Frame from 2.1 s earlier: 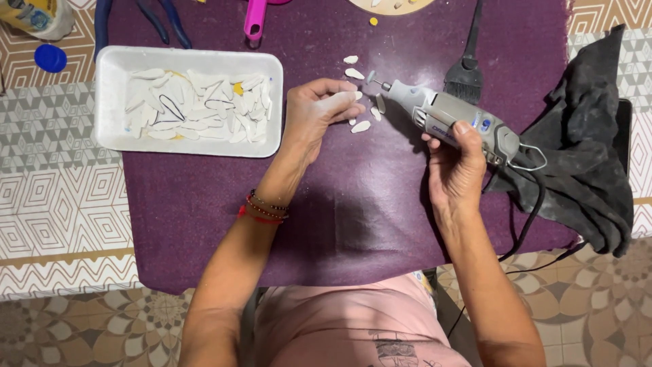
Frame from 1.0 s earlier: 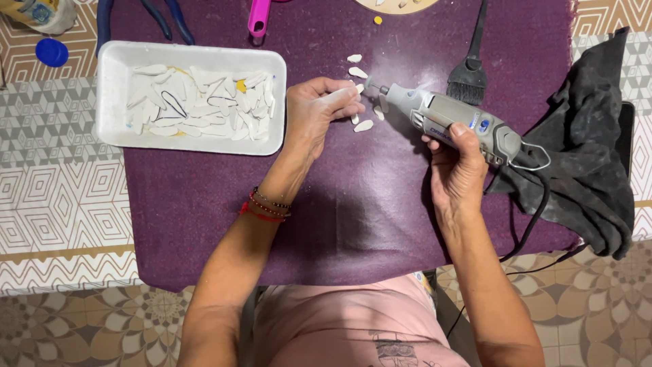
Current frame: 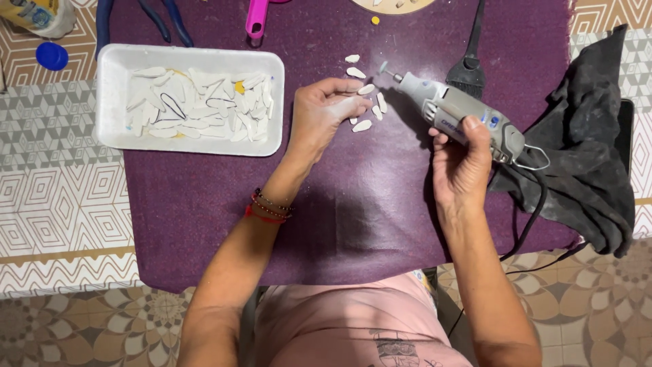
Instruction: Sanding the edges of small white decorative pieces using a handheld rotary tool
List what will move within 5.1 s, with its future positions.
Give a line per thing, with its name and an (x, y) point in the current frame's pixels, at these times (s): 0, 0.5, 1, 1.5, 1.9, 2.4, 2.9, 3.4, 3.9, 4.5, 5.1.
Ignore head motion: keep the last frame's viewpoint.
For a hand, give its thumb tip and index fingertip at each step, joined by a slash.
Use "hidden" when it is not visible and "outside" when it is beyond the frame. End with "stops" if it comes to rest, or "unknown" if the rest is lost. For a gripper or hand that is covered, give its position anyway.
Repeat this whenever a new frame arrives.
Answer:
gray rotary tool: (461, 113) (473, 113) (477, 114) (473, 114) (474, 115) (472, 116) (471, 116) (465, 116) (457, 118) stops
small white petal-shaped piece: (366, 90) (390, 90) (386, 77) outside stops
small white petal-shaped piece: (351, 58) (351, 58) (351, 58) (351, 58) (358, 68) (367, 80) (366, 79) (368, 88) (368, 94) stops
left hand: (367, 102)/(361, 86) (352, 85)/(360, 73) (384, 78)/(383, 79) (301, 87)/(307, 74) (343, 72)/(360, 66) (367, 86)/(358, 47) (371, 86)/(365, 68) (371, 98)/(367, 83) (367, 98)/(357, 89) stops
right hand: (466, 117)/(465, 118) (483, 119)/(486, 119) (488, 120)/(490, 119) (484, 120)/(487, 120) (485, 120)/(486, 114) (482, 119)/(482, 113) (480, 115)/(479, 121) (477, 116)/(474, 120) (462, 121)/(460, 120) (457, 122)/(455, 119) (456, 123)/(453, 120)

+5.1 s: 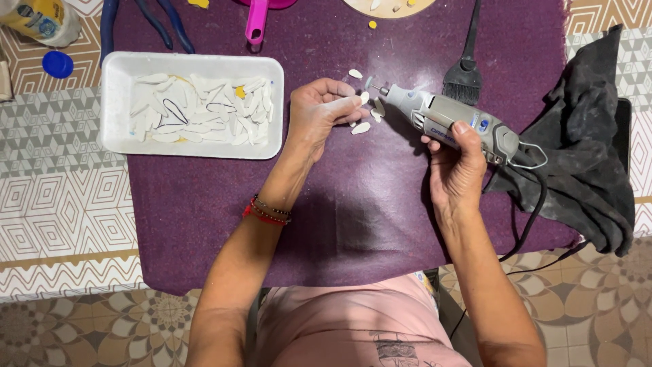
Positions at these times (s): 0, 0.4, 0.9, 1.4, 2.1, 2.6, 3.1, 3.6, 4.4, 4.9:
small white petal-shaped piece: (365, 98) (364, 97) (361, 95) (359, 92) (360, 99) (360, 101) (356, 101) (353, 98) stops
left hand: (363, 101)/(355, 92) (362, 99)/(354, 90) (360, 97)/(350, 90) (356, 95)/(348, 86) (358, 99)/(355, 81) (356, 104)/(348, 87) (353, 102)/(345, 90) (350, 100)/(343, 86) (349, 98)/(342, 81) (352, 94)/(348, 84)

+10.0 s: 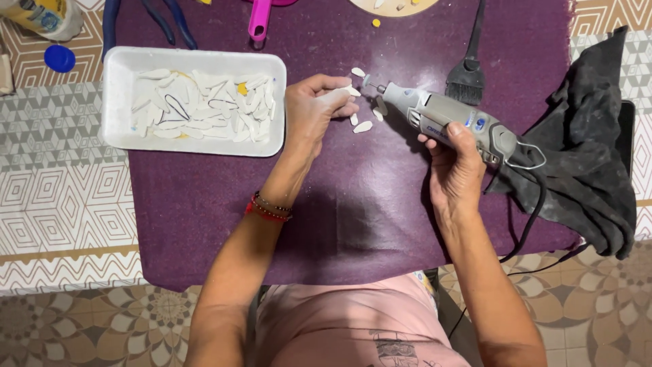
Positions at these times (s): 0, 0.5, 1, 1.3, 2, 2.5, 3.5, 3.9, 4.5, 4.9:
small white petal-shaped piece: (352, 92) (350, 89) (350, 89) (349, 88) (366, 87) (365, 97) (363, 100) stops
left hand: (348, 96)/(349, 80) (346, 92)/(346, 78) (346, 95)/(347, 78) (345, 94)/(345, 77) (365, 92)/(359, 82) (366, 101)/(344, 88) (360, 104)/(329, 83) (361, 102)/(329, 82) (358, 100)/(323, 82) (357, 101)/(322, 81)

